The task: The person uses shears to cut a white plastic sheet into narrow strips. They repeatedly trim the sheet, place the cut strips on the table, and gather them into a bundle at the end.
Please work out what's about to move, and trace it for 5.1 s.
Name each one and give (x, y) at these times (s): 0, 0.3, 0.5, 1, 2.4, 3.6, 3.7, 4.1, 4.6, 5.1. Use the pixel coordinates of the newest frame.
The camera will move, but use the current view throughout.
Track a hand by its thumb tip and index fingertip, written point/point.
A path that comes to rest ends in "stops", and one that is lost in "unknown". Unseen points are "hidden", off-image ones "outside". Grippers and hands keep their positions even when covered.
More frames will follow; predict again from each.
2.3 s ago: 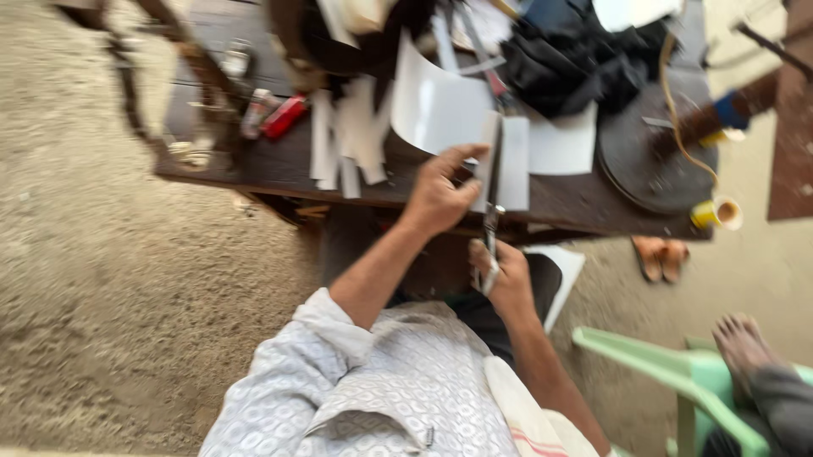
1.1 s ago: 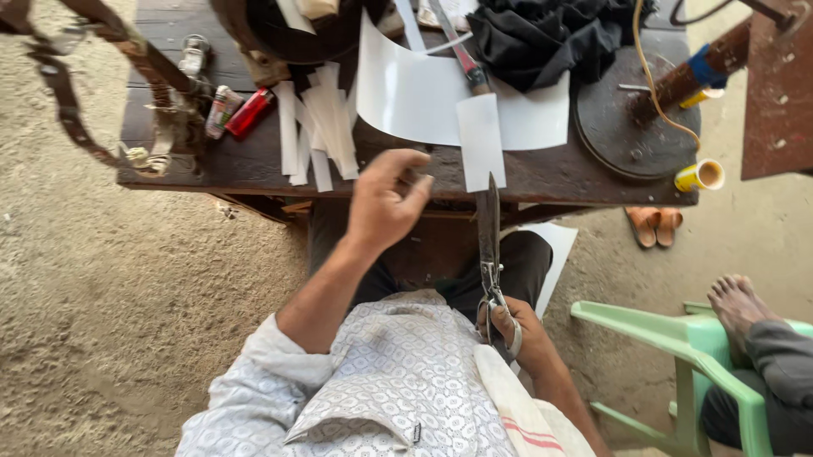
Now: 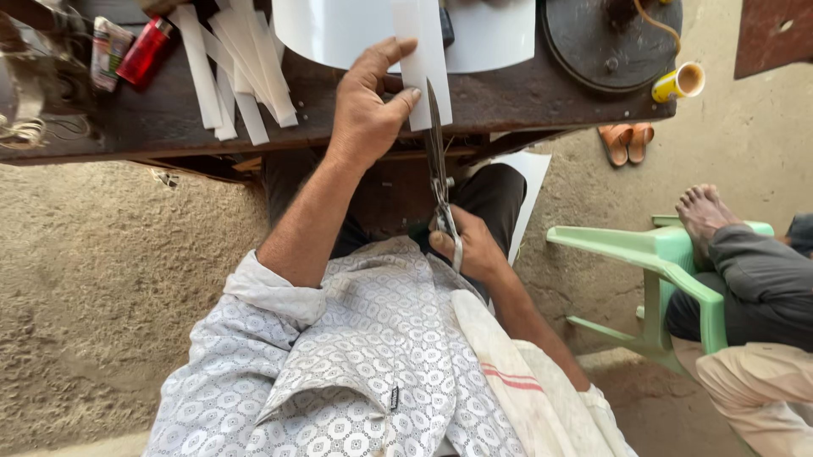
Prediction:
large metal shears: (440, 188) (437, 175) (438, 173) (438, 171) (430, 140) (442, 115) (455, 136) (478, 222) (478, 232) (472, 225)
left hand: (414, 93)/(410, 44) (416, 95)/(404, 41) (418, 94)/(405, 42) (416, 98)/(406, 45) (413, 97)/(408, 46) (412, 90)/(416, 44) (409, 104)/(410, 76) (222, 104)/(214, 84) (266, 109)/(251, 84) (373, 134)/(370, 101)
right hand: (429, 234)/(438, 233) (426, 229)/(435, 229) (425, 228)/(435, 228) (427, 224)/(436, 227) (414, 184)/(428, 204) (440, 160)/(437, 175) (447, 179)/(449, 195) (475, 264)/(473, 265) (479, 275)/(474, 280) (488, 269)/(467, 282)

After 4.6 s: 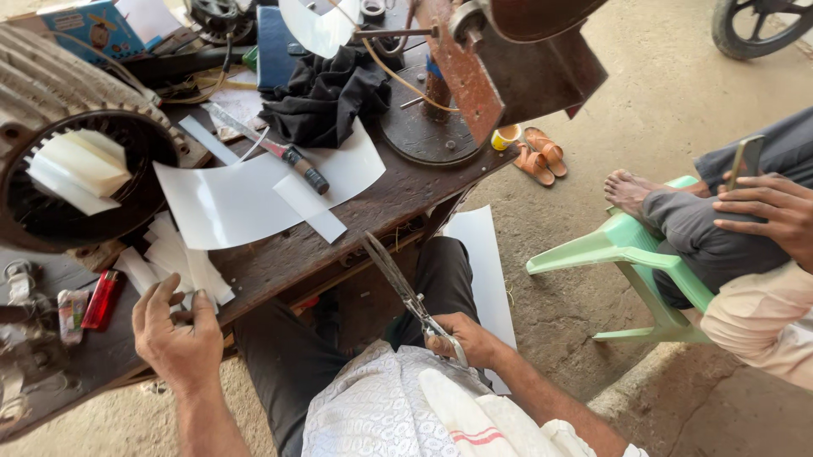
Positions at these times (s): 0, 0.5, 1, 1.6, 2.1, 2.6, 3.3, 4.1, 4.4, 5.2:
large metal shears: (417, 306) (408, 303) (409, 306) (393, 308) (394, 305) (388, 295) (369, 286) (337, 272) stops
small white plastic piece: (309, 208) (309, 208) (309, 208) (310, 225) (292, 240) (263, 237) (277, 204) (286, 207) (282, 204) (278, 202)
left hand: (198, 294)/(179, 282) (286, 273)/(272, 252) (348, 257)/(320, 211) (298, 253)/(298, 235) (284, 262)/(269, 234) (267, 268)/(253, 236) (285, 231)/(267, 203) stops
right hand: (429, 342)/(438, 348) (432, 334)/(430, 353) (437, 337)/(438, 354) (413, 352)/(415, 356) (406, 353)/(417, 349) (395, 342)/(414, 338) (373, 328)/(385, 318) (341, 315)/(360, 315) (343, 315)/(361, 315) (337, 310)/(360, 317)

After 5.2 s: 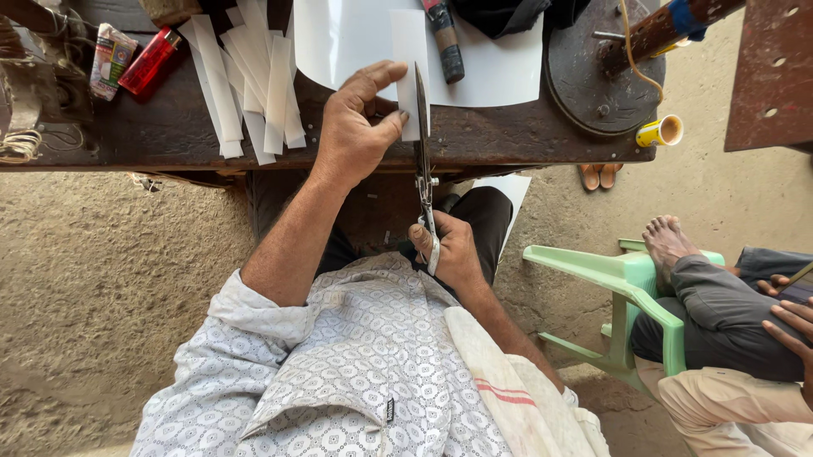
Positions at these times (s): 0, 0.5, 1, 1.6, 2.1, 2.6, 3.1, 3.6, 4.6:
large metal shears: (424, 183) (422, 161) (417, 158) (416, 170) (418, 161) (419, 158) (453, 177) (457, 209) (445, 191)
small white plastic piece: (409, 74) (413, 75) (406, 71) (398, 91) (406, 105) (401, 103) (399, 103) (399, 102) (216, 75)
left hand: (403, 116)/(405, 71) (404, 118)/(408, 69) (400, 122)/(402, 77) (396, 95)/(392, 53) (402, 113)/(399, 68) (401, 109)/(398, 68) (399, 106)/(382, 58) (402, 100)/(376, 47) (220, 71)/(174, 21)
right hand: (410, 227)/(418, 241) (406, 202)/(413, 222) (400, 201)/(410, 221) (395, 212)/(410, 228) (395, 201)/(409, 219) (397, 198)/(408, 216) (439, 217)/(436, 226) (450, 250)/(433, 252) (430, 242)/(444, 240)

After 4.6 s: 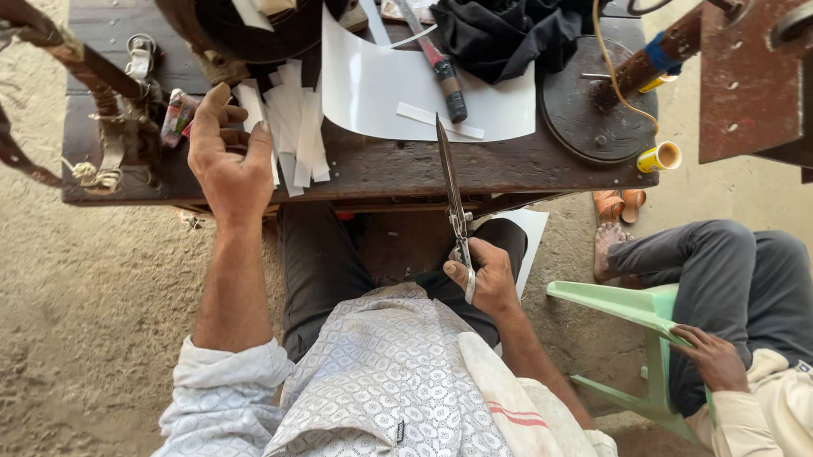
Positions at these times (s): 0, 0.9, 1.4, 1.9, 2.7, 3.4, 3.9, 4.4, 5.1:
large metal shears: (457, 218) (458, 239) (459, 249) (464, 241) (470, 252) (416, 150) (422, 133) (461, 92) (438, 259)
large white plastic sheet: (426, 91) (439, 103) (460, 111) (478, 84) (381, 177) (393, 145) (375, 160) (407, 142) (431, 132)
left hand: (261, 121)/(228, 84) (365, 114)/(369, 113) (378, 164)/(395, 144) (395, 91)/(399, 82) (284, 186)/(271, 163) (324, 164)/(311, 130) (309, 165)/(291, 133) (345, 137)/(325, 104) (342, 166)/(332, 132)
right hand: (444, 265)/(459, 265) (446, 284)/(460, 286) (452, 288)/(455, 294) (448, 269)/(445, 265) (460, 299)/(465, 288) (414, 201)/(451, 152) (416, 184)/(457, 144) (437, 139)/(483, 103) (437, 301)/(444, 293)

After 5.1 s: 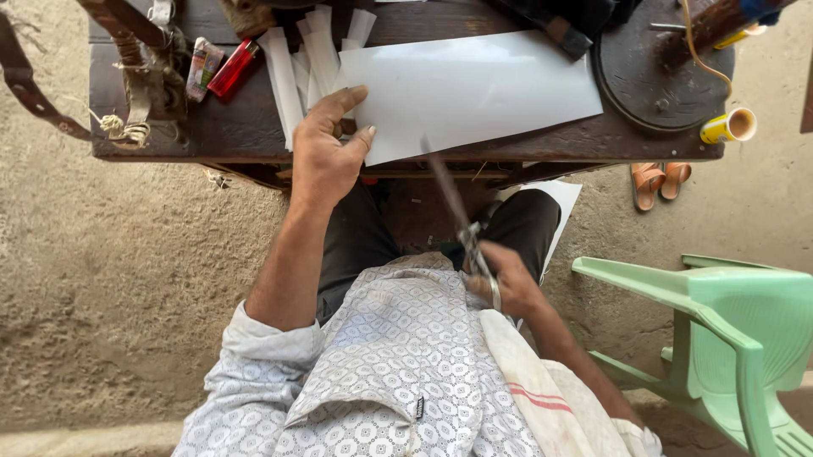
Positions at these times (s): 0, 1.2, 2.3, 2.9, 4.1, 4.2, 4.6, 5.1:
large metal shears: (467, 236) (388, 207) (381, 181) (381, 178) (425, 250) (444, 268) (450, 253) (433, 234)
large white plastic sheet: (470, 95) (456, 107) (456, 101) (460, 98) (461, 111) (461, 111) (468, 114) (466, 79)
narrow white plastic strip: hidden hidden hidden (336, 119) (329, 112) (343, 128) (296, 74) (296, 74)
left hand: (370, 132)/(361, 92) (362, 135)/(351, 93) (358, 142)/(348, 94) (359, 142)/(348, 96) (314, 124)/(304, 92) (329, 138)/(319, 111) (370, 147)/(356, 110) (375, 117)/(357, 75)
right hand: (465, 281)/(471, 272) (375, 255)/(387, 254) (368, 222)/(383, 239) (370, 218)/(384, 238) (434, 306)/(431, 281) (458, 326)/(452, 299) (463, 302)/(456, 299) (441, 286)/(437, 287)

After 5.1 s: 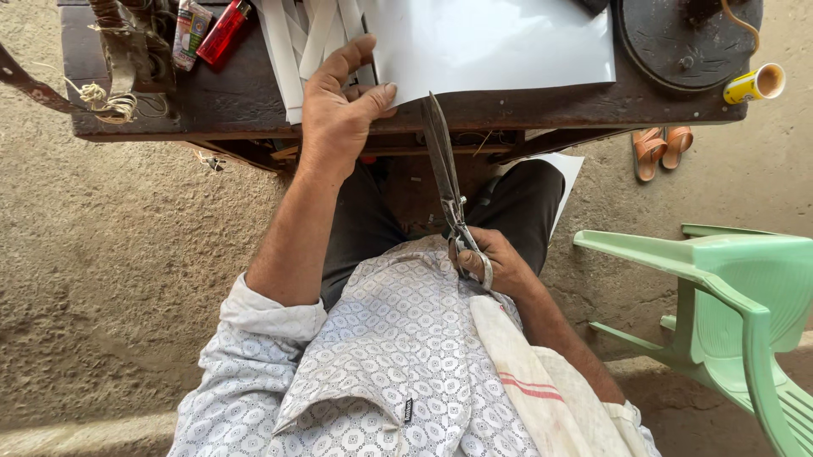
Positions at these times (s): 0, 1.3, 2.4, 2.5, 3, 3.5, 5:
large metal shears: (452, 207) (420, 177) (418, 145) (418, 143) (419, 127) (428, 152) (441, 200)
large white plastic sheet: (489, 41) (498, 67) (503, 58) (502, 57) (505, 54) (511, 50) (488, 53)
left hand: (393, 85)/(372, 40) (400, 103)/(386, 52) (398, 107)/(386, 53) (401, 106)/(387, 50) (403, 103)/(389, 51) (394, 96)/(379, 40) (383, 88)/(373, 44)
right hand: (464, 259)/(456, 261) (415, 232)/(421, 234) (410, 191)/(417, 212) (413, 189)/(418, 212) (415, 167)/(420, 195) (428, 207)/(431, 214) (435, 262)/(434, 251)

